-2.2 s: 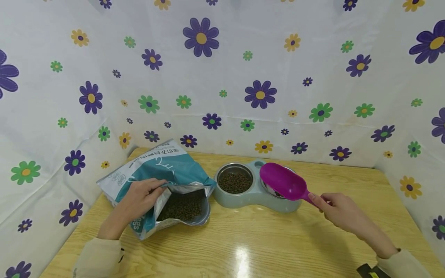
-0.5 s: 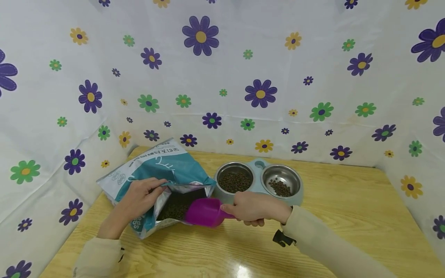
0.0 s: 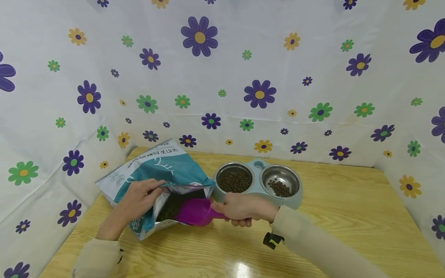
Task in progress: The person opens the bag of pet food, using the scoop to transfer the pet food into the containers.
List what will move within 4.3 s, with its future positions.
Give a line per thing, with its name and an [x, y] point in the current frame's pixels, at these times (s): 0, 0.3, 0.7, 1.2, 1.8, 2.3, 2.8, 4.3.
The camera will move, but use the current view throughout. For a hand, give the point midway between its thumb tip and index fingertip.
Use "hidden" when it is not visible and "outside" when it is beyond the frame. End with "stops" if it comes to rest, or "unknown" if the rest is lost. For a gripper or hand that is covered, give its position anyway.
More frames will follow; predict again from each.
magenta plastic scoop: [199, 212] [197, 212] [197, 212] [194, 211] [196, 215] [197, 216] [199, 211] [275, 189]
right hand: [213, 209] [214, 210] [214, 212] [212, 214] [220, 221] [222, 223] [226, 219] [293, 205]

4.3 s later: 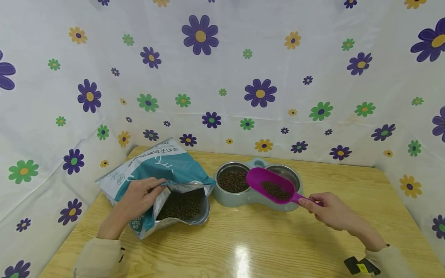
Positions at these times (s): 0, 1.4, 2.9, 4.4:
magenta plastic scoop: [275, 188] [295, 181] [297, 180] [229, 212]
right hand: [293, 203] [307, 195] [305, 195] [251, 219]

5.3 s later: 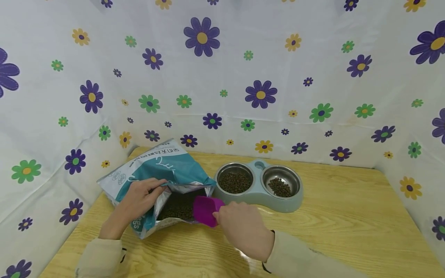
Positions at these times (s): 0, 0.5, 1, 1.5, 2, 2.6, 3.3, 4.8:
magenta plastic scoop: [208, 212] [202, 210] [197, 210] [199, 210] [204, 211] [229, 202] [277, 187] [296, 179]
right hand: [216, 217] [214, 212] [212, 211] [219, 217] [227, 219] [253, 213] [293, 202] [306, 193]

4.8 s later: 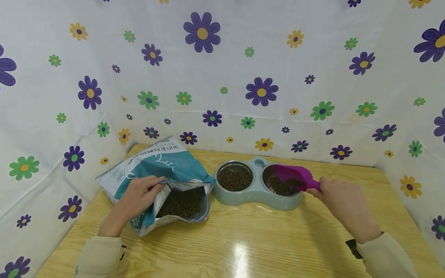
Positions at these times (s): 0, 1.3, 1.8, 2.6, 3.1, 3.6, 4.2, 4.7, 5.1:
magenta plastic scoop: [296, 178] [269, 191] [226, 210] [208, 211] [200, 208] [195, 208] [199, 209] [201, 210] [202, 211]
right hand: [306, 192] [286, 203] [250, 216] [222, 214] [211, 209] [212, 210] [217, 215] [222, 218] [225, 220]

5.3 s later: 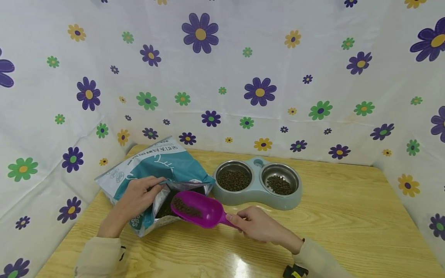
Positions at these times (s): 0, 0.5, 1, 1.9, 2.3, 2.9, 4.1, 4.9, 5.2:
magenta plastic scoop: [202, 211] [213, 203] [233, 192] [287, 181] [291, 180] [295, 177] [298, 173] [271, 184] [239, 205]
right hand: [226, 220] [238, 215] [256, 208] [301, 198] [305, 196] [309, 190] [310, 189] [287, 201] [261, 218]

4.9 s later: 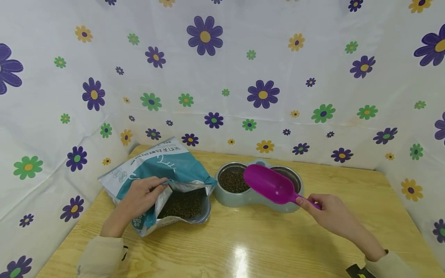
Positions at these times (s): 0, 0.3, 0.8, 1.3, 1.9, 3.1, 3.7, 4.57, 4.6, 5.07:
magenta plastic scoop: [273, 186] [241, 206] [217, 215] [211, 213] [201, 211] [201, 213] [203, 214] [211, 206] [212, 206] [238, 200]
right hand: [289, 203] [263, 220] [238, 222] [227, 215] [218, 208] [225, 221] [228, 225] [237, 219] [238, 219] [259, 218]

